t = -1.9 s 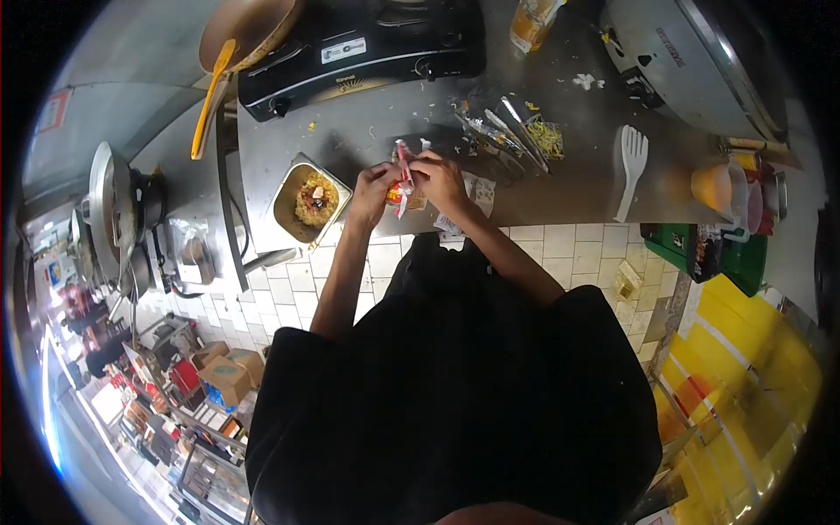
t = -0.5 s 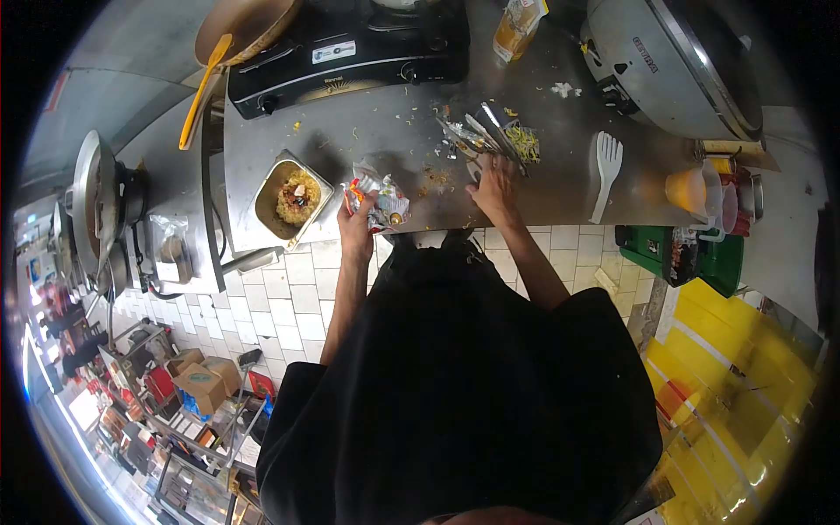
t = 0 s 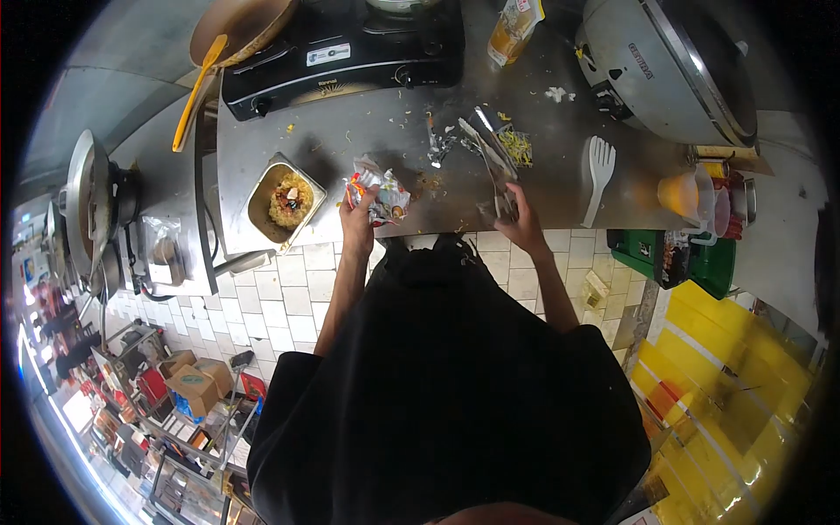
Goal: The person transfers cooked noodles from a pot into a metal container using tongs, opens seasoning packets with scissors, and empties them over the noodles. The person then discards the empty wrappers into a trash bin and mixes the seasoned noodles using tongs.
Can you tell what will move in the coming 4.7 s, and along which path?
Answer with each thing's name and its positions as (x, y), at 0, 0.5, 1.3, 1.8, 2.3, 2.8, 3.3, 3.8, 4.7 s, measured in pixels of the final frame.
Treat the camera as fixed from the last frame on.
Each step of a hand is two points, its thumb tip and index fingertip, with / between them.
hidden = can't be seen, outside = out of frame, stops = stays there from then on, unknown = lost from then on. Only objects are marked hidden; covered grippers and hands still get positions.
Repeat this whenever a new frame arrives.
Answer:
crumpled empty seasoning wrappers: (377, 193) (382, 189) (385, 186) (431, 131) (461, 143) (463, 157) (474, 166) (478, 178) (432, 120)
kitchen scissors: (500, 190) (473, 195) (531, 177) (564, 166) stops
left hand: (374, 189)/(371, 181) (376, 185)/(372, 179) (383, 181)/(377, 175) (429, 134)/(419, 125) (450, 155)/(449, 136) (466, 182)/(473, 144) (474, 186)/(483, 156) (473, 188)/(485, 177) (448, 122)/(441, 110)
right hand: (493, 220)/(505, 184) (485, 216)/(486, 191) (534, 203)/(540, 171) (521, 151)/(521, 129) (491, 155)/(491, 147) (475, 176)/(481, 152) (481, 192)/(489, 167) (490, 195)/(499, 177) (458, 171)/(463, 163)

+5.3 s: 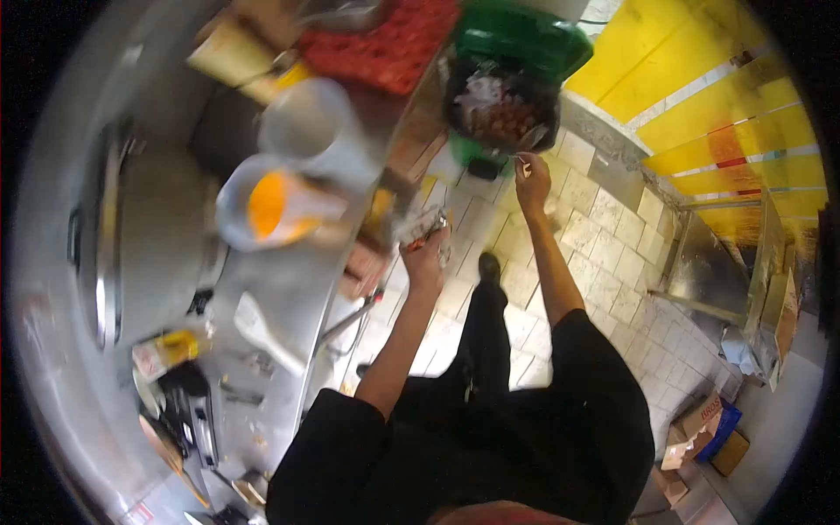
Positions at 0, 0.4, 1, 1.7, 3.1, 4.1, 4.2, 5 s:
crumpled empty seasoning wrappers: (425, 234) (505, 106) hidden hidden hidden hidden hidden hidden
metal tongs: (240, 391) (240, 391) (240, 391) (242, 388) (256, 482) (265, 473) (255, 470) (267, 480)
left hand: (445, 230)/(426, 216) (520, 111)/(501, 99) (385, 370)/(384, 377) (319, 508)/(323, 500) (253, 503)/(257, 494) (254, 503)/(261, 501) stops
right hand: (515, 159)/(519, 153) (546, 179)/(553, 170) (523, 267)/(524, 264) (254, 414)/(236, 401) (250, 496)/(251, 494) (255, 487)/(256, 484) (250, 487)/(251, 483) (258, 494)/(260, 491)

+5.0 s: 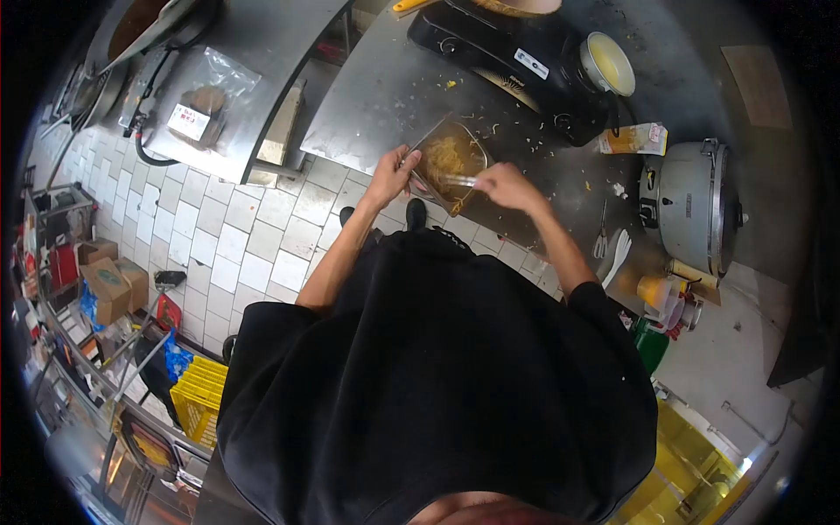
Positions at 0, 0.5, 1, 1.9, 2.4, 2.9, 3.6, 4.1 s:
metal tongs: (459, 180) (467, 163) (471, 166) (464, 166) (464, 154) (470, 160) (467, 159) (440, 163)
left hand: (419, 152)/(416, 165) (423, 149)/(419, 162) (421, 150)/(417, 162) (415, 140)/(414, 151) (420, 141)/(416, 154) (417, 136)/(415, 145) (416, 140)/(412, 148) (419, 134)/(420, 147)
right hand: (478, 184)/(478, 186) (486, 169)/(488, 173) (485, 173)/(484, 174) (472, 168)/(470, 170) (483, 159)/(482, 162) (489, 162)/(488, 162) (476, 167)/(482, 169) (474, 172)/(476, 172)

